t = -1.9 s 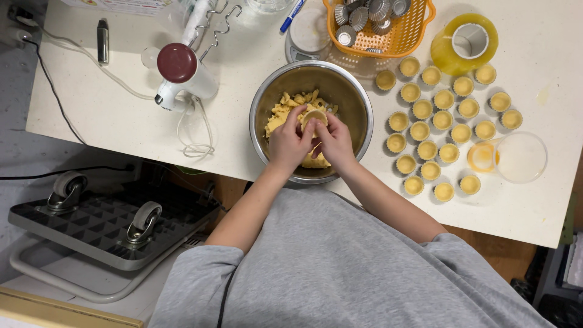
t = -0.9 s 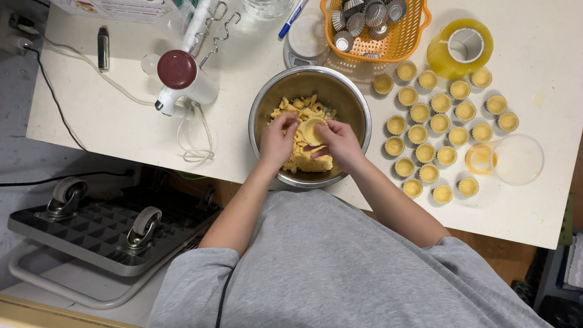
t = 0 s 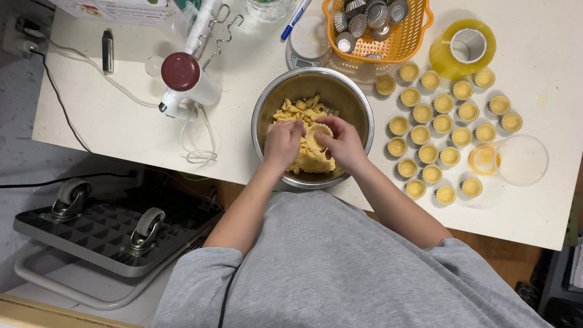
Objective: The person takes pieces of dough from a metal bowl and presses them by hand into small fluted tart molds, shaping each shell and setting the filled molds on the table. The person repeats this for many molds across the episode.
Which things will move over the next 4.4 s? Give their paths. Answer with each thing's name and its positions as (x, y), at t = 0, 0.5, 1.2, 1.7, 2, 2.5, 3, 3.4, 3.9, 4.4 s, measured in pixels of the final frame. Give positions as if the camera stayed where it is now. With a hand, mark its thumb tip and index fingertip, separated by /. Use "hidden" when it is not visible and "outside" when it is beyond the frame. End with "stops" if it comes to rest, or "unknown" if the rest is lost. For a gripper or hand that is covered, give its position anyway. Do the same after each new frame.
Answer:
left hand: (302, 120)/(303, 133) (303, 124)/(304, 123) (294, 122)/(298, 112) (302, 124)/(303, 117) (311, 129)/(301, 140) (302, 123)/(304, 133) (299, 126)/(297, 132) (292, 121)/(305, 121) (308, 123)/(314, 113) (308, 122)/(308, 106)

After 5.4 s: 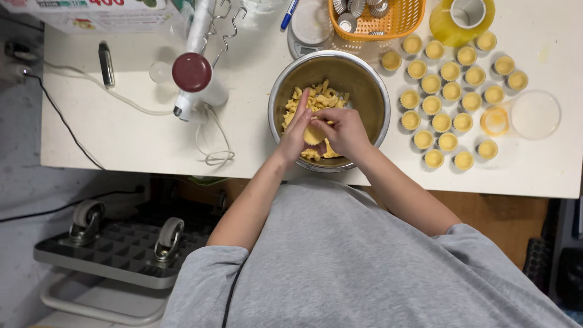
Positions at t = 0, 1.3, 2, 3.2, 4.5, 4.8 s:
fluted tart mold lined with dough: (313, 133) (311, 144) (307, 145) (303, 126) (302, 141) (301, 141)
left hand: (307, 112)/(305, 93) (307, 111)/(330, 106) (305, 117)/(329, 113) (285, 102)/(311, 90) (286, 115)/(316, 111) (283, 109)/(316, 107)
right hand: (313, 122)/(310, 119) (309, 141)/(312, 132) (309, 138)/(308, 137) (312, 128)/(317, 120) (338, 115)/(329, 128) (323, 130)/(327, 118)

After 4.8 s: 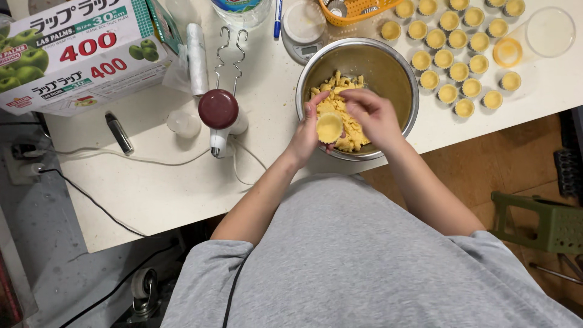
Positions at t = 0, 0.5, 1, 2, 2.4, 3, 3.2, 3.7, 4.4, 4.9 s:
fluted tart mold lined with dough: (329, 128) (332, 140) (327, 131) (328, 135) (327, 138) (326, 136) (327, 129) stops
left hand: (306, 103)/(330, 92) (315, 105)/(340, 105) (324, 110)/(328, 97) (323, 103)/(335, 96) (319, 99)/(338, 100) (317, 107)/(330, 102) (322, 108)/(328, 92) (324, 103)/(329, 82) (322, 97)/(327, 74) (330, 107)/(331, 82)
right hand: (345, 111)/(343, 99) (332, 118)/(330, 123) (341, 112)/(335, 105) (325, 130)/(326, 119) (321, 132)/(324, 122) (325, 129)/(322, 121) (325, 122)/(323, 115) (323, 120)/(320, 115) (326, 114)/(325, 111) (329, 118)/(324, 115)

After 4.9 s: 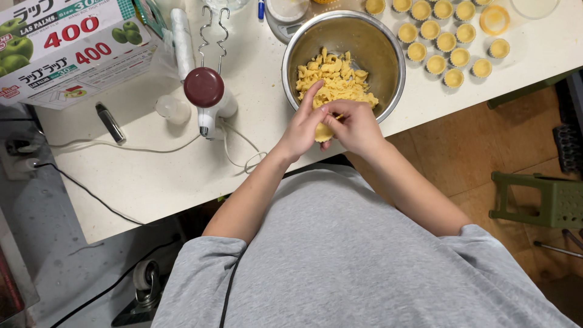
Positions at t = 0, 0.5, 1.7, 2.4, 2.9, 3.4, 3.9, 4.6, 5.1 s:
fluted tart mold lined with dough: (322, 128) (323, 126) (326, 124) (324, 123) (319, 104) (316, 101) (340, 97) (350, 84) (348, 87)
left hand: (324, 107)/(324, 82) (308, 96)/(324, 82) (315, 92)/(333, 83) (309, 97)/(325, 82) (305, 83)/(317, 70) (296, 85)/(310, 66) (340, 84)/(328, 56) (339, 55)/(342, 42) (331, 61)/(345, 49)
right hand: (323, 118)/(318, 116) (334, 106)/(321, 109) (321, 113)/(317, 112) (342, 90)/(330, 102) (329, 89)/(323, 89) (339, 82)/(339, 68) (340, 82)/(336, 79) (346, 72)/(344, 68) (346, 81)/(341, 74)

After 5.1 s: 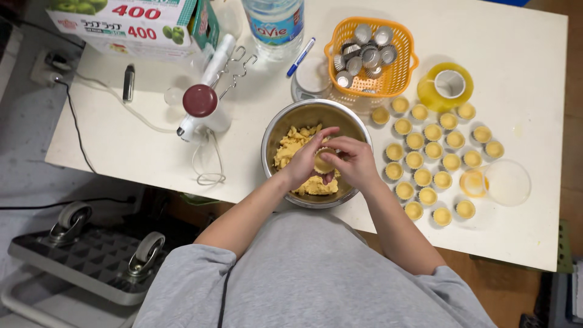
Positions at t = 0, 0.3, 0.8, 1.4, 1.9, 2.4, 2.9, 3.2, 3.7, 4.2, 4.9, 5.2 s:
fluted tart mold lined with dough: (324, 160) (324, 164) (323, 170) (298, 165) (301, 175) (290, 187) (284, 188) (284, 186) (287, 184) (289, 173) (297, 170) (296, 167)
left hand: (320, 133)/(340, 130) (323, 142)/(335, 130) (316, 142)/(336, 135) (289, 135)/(313, 133) (293, 150)/(317, 147) (297, 168)/(314, 158) (284, 153)/(313, 160) (282, 152)/(313, 160) (286, 152)/(315, 156) (283, 143)/(311, 145) stops
right hand: (325, 155)/(324, 148) (324, 157)/(323, 149) (332, 155)/(325, 156) (341, 151)/(340, 147) (303, 168)/(304, 163) (289, 184)/(293, 172) (288, 178)/(288, 172) (305, 172)/(291, 170) (303, 172)/(294, 170) (324, 166)/(328, 163) (337, 156)/(327, 164) (334, 172)/(332, 167)

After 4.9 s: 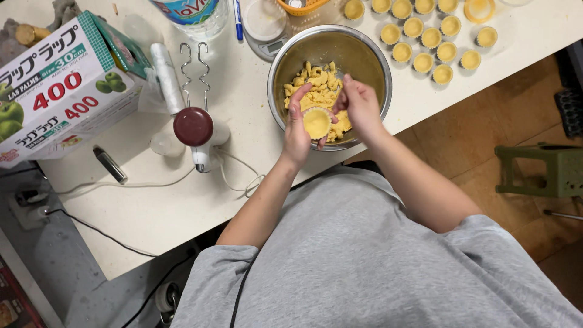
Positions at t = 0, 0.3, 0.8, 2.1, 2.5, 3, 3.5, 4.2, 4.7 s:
fluted tart mold lined with dough: (315, 122) (311, 121) (310, 113) (327, 116) (325, 124) (316, 133) (320, 133) (346, 111) (348, 105)
left hand: (291, 104)/(311, 84) (286, 103)/(306, 85) (284, 99)/(300, 86) (315, 95)/(319, 77) (313, 105)/(318, 86) (302, 114)/(312, 97) (307, 112)/(320, 97) (341, 89)/(350, 78) (339, 82)/(354, 73)
right hand: (335, 83)/(331, 97) (344, 99)/(337, 96) (333, 92)/(331, 85) (324, 116)/(319, 107) (321, 124)/(318, 114) (314, 134)/(309, 119) (318, 133)/(313, 123) (342, 100)/(339, 94) (347, 98)/(344, 91)

